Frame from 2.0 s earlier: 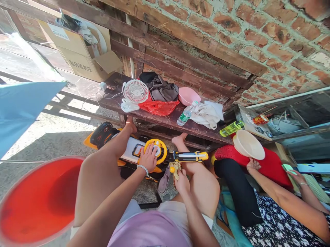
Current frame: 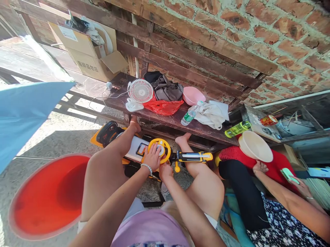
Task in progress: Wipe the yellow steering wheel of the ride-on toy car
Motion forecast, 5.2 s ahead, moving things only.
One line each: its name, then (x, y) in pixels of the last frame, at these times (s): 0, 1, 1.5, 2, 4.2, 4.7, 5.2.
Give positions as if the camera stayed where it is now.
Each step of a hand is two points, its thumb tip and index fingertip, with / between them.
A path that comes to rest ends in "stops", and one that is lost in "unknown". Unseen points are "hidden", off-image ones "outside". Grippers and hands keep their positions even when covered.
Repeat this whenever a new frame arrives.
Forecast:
yellow and red patterned cloth: hidden hidden hidden (163, 175) (164, 175) (159, 173) (153, 171)
left hand: (159, 157)/(160, 147) (159, 157)/(161, 147) (159, 157)/(160, 147) (159, 157)/(160, 147) (159, 157)/(160, 147) (150, 149)/(152, 145) (144, 154)/(143, 152)
right hand: (160, 167)/(160, 157) (165, 168)/(168, 153) (165, 171)/(160, 160) (167, 172)/(172, 163) (168, 168)/(169, 162) (144, 170)/(138, 163) (158, 175)/(151, 171)

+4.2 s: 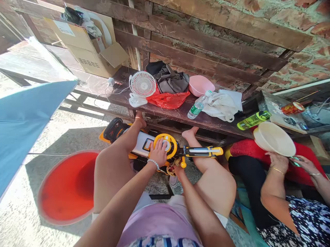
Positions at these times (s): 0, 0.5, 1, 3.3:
yellow and red patterned cloth: (171, 169) (165, 167) (159, 165) (149, 170)
left hand: (164, 152)/(165, 142) (155, 144)/(157, 141) (149, 149)/(148, 147) (148, 151)/(149, 149)
right hand: (174, 162)/(175, 156) (150, 165)/(144, 158) (164, 169)/(157, 165) (153, 168)/(150, 160)

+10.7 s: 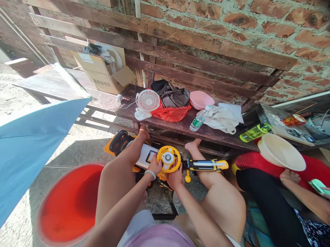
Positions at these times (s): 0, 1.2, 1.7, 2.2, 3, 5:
yellow and red patterned cloth: hidden (168, 194) (204, 154) (187, 161) (186, 145) (165, 148)
right hand: (167, 173)/(167, 162) (171, 192)/(167, 180) (209, 145)/(210, 140) (182, 154)/(180, 151) (185, 141)/(187, 139) (174, 139)/(173, 139)

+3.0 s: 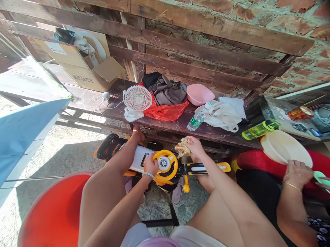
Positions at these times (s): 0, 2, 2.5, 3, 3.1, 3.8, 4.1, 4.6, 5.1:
yellow and red patterned cloth: (184, 147) (161, 150) (165, 150) (178, 156) (176, 155) (178, 155) (179, 155) (159, 152) (166, 152)
right hand: (183, 143)/(185, 140) (171, 140)/(171, 140) (174, 140)/(175, 140) stops

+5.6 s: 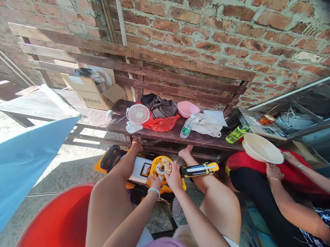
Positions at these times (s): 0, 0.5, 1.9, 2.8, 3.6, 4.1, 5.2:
yellow and red patterned cloth: (167, 166) (158, 163) (166, 161) (160, 184) (157, 159) (160, 183) (165, 158)
right hand: (166, 172)/(168, 163) (159, 169)/(156, 157) (166, 165)/(167, 159) (167, 190)/(162, 181) (164, 160)/(158, 156) (165, 187)/(162, 182) (168, 163)/(164, 157)

